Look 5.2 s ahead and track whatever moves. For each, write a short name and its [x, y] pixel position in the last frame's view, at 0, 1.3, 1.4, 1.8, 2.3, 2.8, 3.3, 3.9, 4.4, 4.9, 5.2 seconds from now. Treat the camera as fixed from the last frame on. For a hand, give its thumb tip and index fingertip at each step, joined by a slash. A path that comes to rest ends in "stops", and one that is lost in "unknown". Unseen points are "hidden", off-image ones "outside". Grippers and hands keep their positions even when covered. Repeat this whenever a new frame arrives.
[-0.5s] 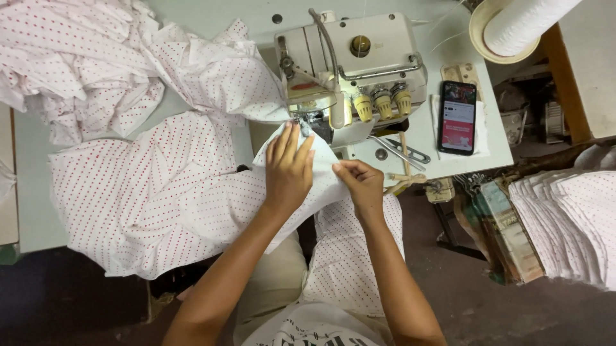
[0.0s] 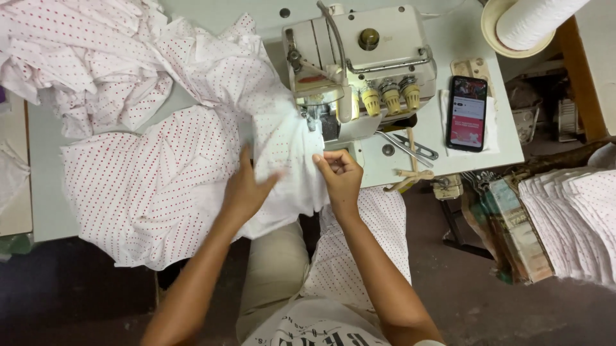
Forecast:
white red-dotted fabric panel: [269, 139] [227, 103] [224, 103] [216, 55] [219, 65] stops
white red-dotted fabric panel: hidden hidden hidden hidden [169, 194] [142, 200] [162, 197] [130, 193] [111, 170] [188, 193] [197, 200]
left hand: [279, 171]/[255, 147] [255, 145]/[235, 108] [259, 167]/[249, 138] [187, 59]/[164, 12] [196, 127]/[186, 121] [106, 123]/[93, 135] [166, 142]/[147, 140] [59, 139]/[73, 141] outside [242, 162]/[247, 151] [293, 157]/[295, 144]
right hand: [314, 157]/[320, 154] [346, 167]/[349, 190] [351, 175]/[354, 198] [346, 191]/[352, 214] [321, 199]/[324, 219] [183, 202]/[178, 184] [245, 193]/[240, 188] [223, 204]/[225, 162] [279, 191]/[283, 168] [299, 171]/[317, 143] [305, 194]/[311, 182]

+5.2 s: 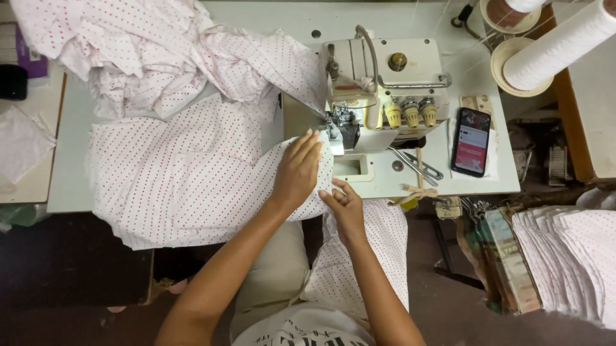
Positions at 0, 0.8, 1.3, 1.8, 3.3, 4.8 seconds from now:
white red-dotted fabric panel: [221, 183] [244, 183] stops
small white red-dotted fabric piece: [361, 258] [365, 252] [367, 251] [370, 251] [362, 304] [320, 241]
left hand: [318, 153]/[320, 142] [321, 255]/[328, 254] [315, 288]/[316, 288] [324, 298]/[323, 293] [313, 255]/[313, 255] [248, 203]/[240, 194]
right hand: [321, 191]/[327, 181] [390, 248]/[385, 244] [374, 276]/[367, 268] [352, 289]/[347, 284] [388, 345]/[386, 340] [393, 253]/[391, 243]

